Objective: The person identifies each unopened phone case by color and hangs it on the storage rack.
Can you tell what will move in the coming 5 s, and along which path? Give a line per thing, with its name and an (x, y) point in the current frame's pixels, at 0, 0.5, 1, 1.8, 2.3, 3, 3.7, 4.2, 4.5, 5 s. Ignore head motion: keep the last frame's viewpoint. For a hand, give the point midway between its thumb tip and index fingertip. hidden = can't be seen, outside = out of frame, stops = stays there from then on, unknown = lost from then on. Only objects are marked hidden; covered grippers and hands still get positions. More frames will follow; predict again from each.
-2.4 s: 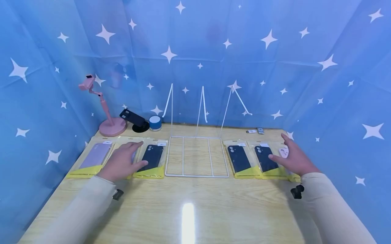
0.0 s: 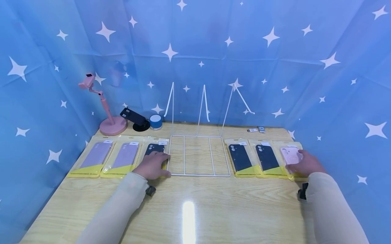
pink phone case in yellow packaging: (293, 159) (295, 159) (295, 153) (286, 138) (272, 133) (265, 132) (263, 136) (264, 141) (260, 139) (253, 138)
right hand: (299, 159) (305, 154) (307, 152) (296, 139) (282, 136) (275, 136) (273, 142) (276, 147) (272, 145) (266, 144)

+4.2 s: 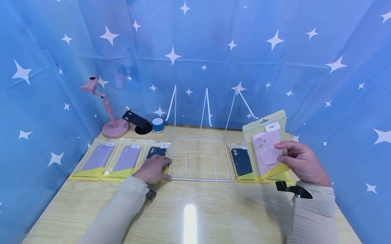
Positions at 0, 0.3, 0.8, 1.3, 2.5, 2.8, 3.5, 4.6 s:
pink phone case in yellow packaging: (268, 146) (263, 144) (256, 143) (251, 139) (241, 128) (239, 124) (237, 117) (237, 111)
right hand: (281, 153) (276, 150) (270, 149) (264, 146) (252, 133) (251, 129) (248, 121) (247, 120)

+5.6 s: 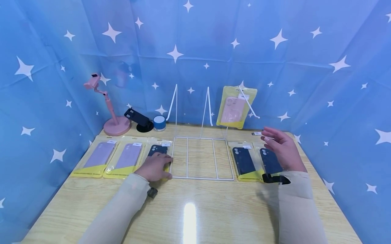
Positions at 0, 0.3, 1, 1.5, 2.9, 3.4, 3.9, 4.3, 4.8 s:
black phone case in yellow packaging: (271, 162) (271, 162) (271, 162) (271, 162) (275, 161) (278, 155) (280, 143) (266, 137) (244, 139)
right hand: (269, 133) (274, 136) (281, 150) (281, 158) (285, 160) (287, 155) (288, 145) (277, 142) (256, 145)

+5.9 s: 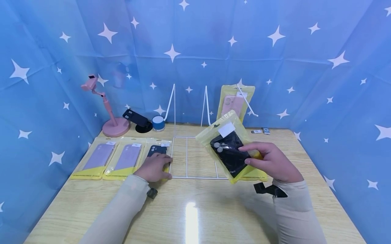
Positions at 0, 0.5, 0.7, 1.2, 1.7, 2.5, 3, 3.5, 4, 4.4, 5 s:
black phone case in yellow packaging: (229, 147) (223, 146) (220, 146) (214, 143) (210, 139) (209, 129) (207, 123) (206, 116) (206, 112) (207, 110) (205, 108)
right hand: (247, 156) (241, 156) (238, 155) (229, 154) (223, 150) (219, 139) (218, 131) (215, 124) (213, 124) (217, 128) (238, 136)

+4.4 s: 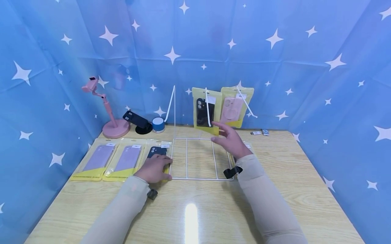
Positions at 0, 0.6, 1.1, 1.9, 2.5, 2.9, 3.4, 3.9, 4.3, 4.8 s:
black phone case in yellow packaging: (245, 172) (245, 172) (245, 172) (245, 172) (243, 158) (243, 159) (243, 157) (244, 156) (247, 154) (251, 149)
right hand: (217, 129) (237, 137) (250, 144) (252, 155) (251, 157) (249, 157) (249, 156) (250, 155) (250, 154) (255, 151)

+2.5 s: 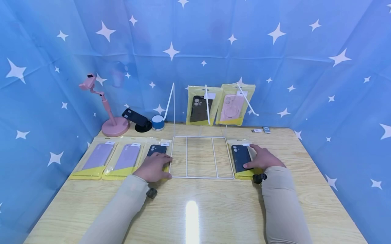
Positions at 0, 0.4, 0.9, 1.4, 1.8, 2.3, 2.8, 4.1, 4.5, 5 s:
black phone case in yellow packaging: (243, 159) (243, 159) (243, 158) (244, 157) (247, 155) (250, 150) (263, 140) (231, 142) (226, 145) (223, 149)
right hand: (252, 155) (250, 156) (250, 155) (251, 153) (251, 153) (256, 149) (268, 142) (243, 147) (240, 153) (238, 158)

